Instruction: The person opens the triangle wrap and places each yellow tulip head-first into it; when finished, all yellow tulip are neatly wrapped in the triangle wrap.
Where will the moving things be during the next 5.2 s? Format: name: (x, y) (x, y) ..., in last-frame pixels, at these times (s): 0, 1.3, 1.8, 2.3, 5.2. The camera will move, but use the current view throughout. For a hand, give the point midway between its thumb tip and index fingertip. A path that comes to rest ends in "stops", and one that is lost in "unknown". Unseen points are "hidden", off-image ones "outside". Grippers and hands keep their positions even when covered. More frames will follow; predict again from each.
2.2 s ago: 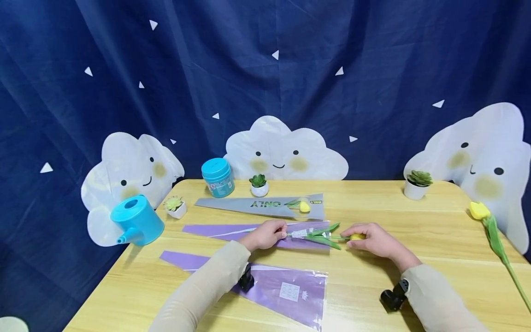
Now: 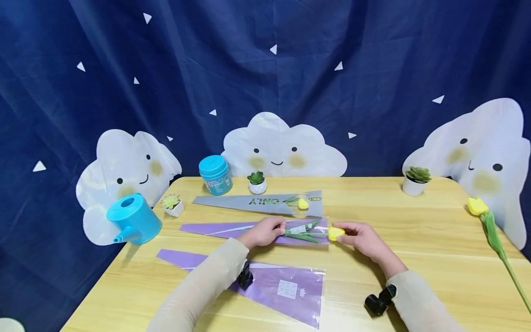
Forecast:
yellow tulip with green leaves: (295, 234) (292, 231) (291, 230) (279, 230) (279, 230)
purple triangular flower wrap: (258, 283) (258, 283) (258, 283) (258, 283) (250, 262)
left hand: (282, 232) (285, 230) (284, 230) (280, 231) (280, 270)
right hand: (334, 232) (316, 231) (314, 231) (340, 227) unknown

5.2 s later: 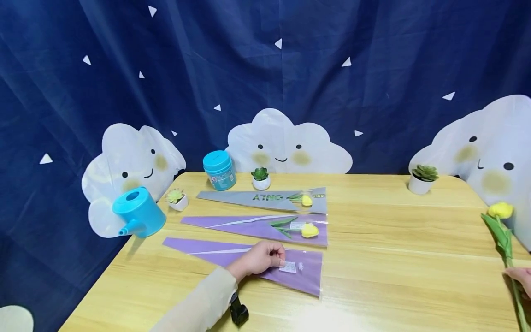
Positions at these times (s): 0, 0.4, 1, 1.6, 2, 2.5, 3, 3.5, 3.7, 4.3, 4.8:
yellow tulip with green leaves: hidden (495, 232) (456, 215) (403, 234) (385, 244) (364, 252) (364, 254) stops

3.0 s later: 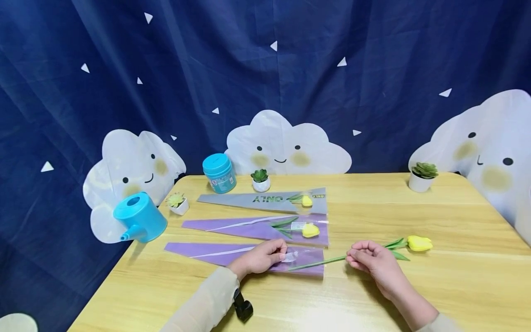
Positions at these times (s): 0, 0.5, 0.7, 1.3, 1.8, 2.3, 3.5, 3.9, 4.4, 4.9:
yellow tulip with green leaves: (365, 253) (366, 253) (366, 253) (366, 254) (369, 254) (358, 256) (319, 258) stops
left hand: (282, 259) (282, 259) (282, 259) (283, 259) (285, 257) (289, 256) (294, 255) stops
right hand: (350, 254) (371, 243) (376, 247) (371, 253) (373, 256) (363, 257) (327, 260) (322, 260) (341, 256) (365, 262)

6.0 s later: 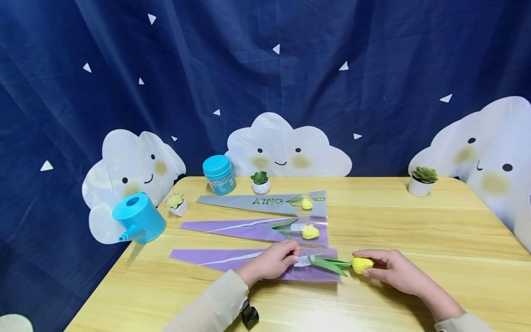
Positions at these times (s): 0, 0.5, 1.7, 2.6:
yellow tulip with green leaves: (317, 262) (314, 263) (305, 266) hidden
right hand: (358, 265) (348, 267) (331, 267) unknown

